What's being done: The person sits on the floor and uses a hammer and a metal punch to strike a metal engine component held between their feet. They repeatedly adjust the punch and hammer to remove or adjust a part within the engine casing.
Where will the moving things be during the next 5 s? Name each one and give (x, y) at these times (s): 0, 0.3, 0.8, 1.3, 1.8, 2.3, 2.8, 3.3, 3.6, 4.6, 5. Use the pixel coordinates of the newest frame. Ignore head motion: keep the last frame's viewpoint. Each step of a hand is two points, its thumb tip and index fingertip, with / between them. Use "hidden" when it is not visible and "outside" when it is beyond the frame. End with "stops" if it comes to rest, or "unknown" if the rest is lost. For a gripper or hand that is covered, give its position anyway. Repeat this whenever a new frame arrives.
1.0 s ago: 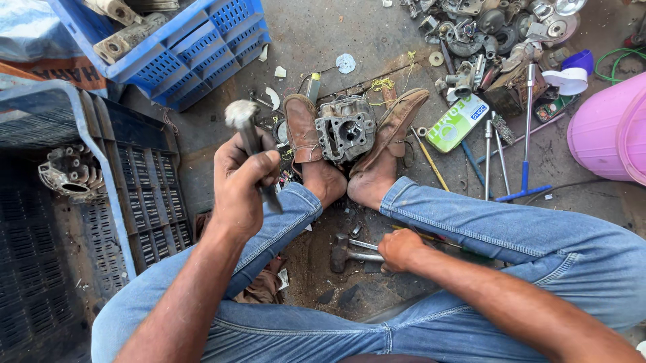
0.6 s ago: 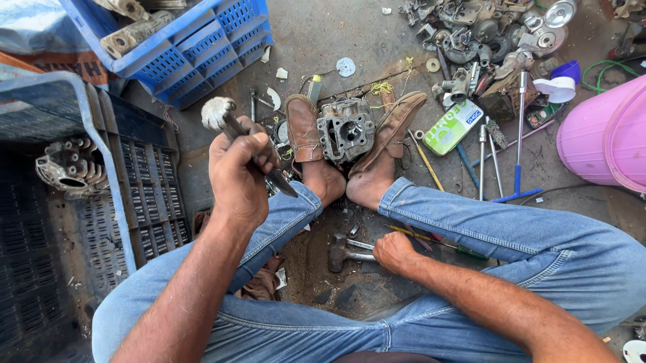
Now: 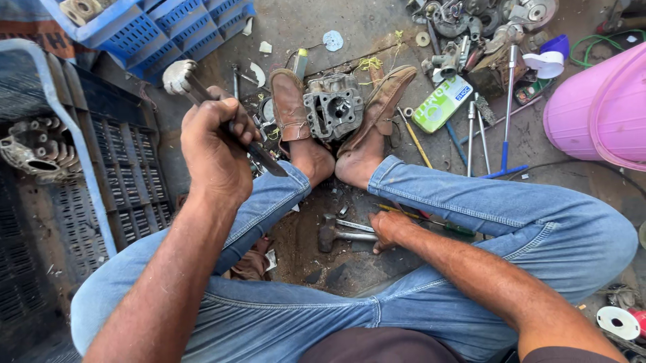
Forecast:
metal punch with mushroomed head: (226, 119) (228, 120) (241, 123) (310, 75) (311, 80) (323, 68) (325, 68) (340, 63) (371, 81) (387, 84) (382, 76)
metal-handled hammer: (355, 236) (354, 235) (368, 240) (470, 209) (454, 154) (433, 177) (431, 178) (432, 180) (494, 156) (516, 142) (521, 150)
left hand: (225, 104)/(224, 107) (227, 104)/(225, 104) (244, 113)/(239, 122) (323, 67)/(317, 81) (330, 75)/(325, 77) (340, 70)/(340, 76) (343, 63)/(347, 77) (360, 59)/(354, 72) (392, 76)/(382, 72) (399, 78)/(397, 81) (398, 69)/(395, 68)
right hand: (380, 252)/(377, 224) (382, 245)/(372, 221) (380, 254)/(389, 247) (444, 214)/(440, 197) (441, 153)/(443, 160) (424, 158)/(430, 173) (420, 158)/(425, 171) (417, 159)/(426, 172) (478, 161)/(468, 162) (502, 169)/(498, 167) (511, 185)/(504, 177)

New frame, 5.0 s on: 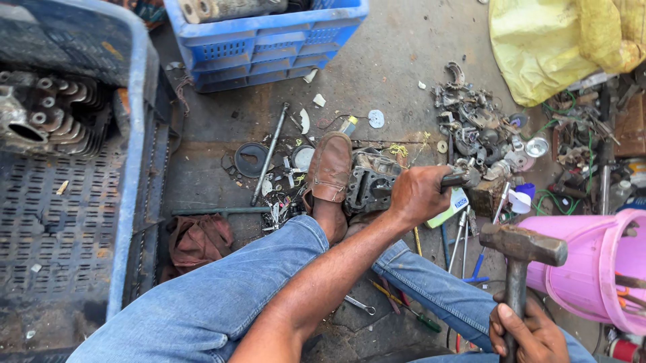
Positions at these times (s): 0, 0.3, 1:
metal-handled hammer: (517, 282) (510, 279) (547, 261)
right hand: (505, 310)/(496, 299) (499, 311)/(494, 299) (571, 281)/(542, 284)

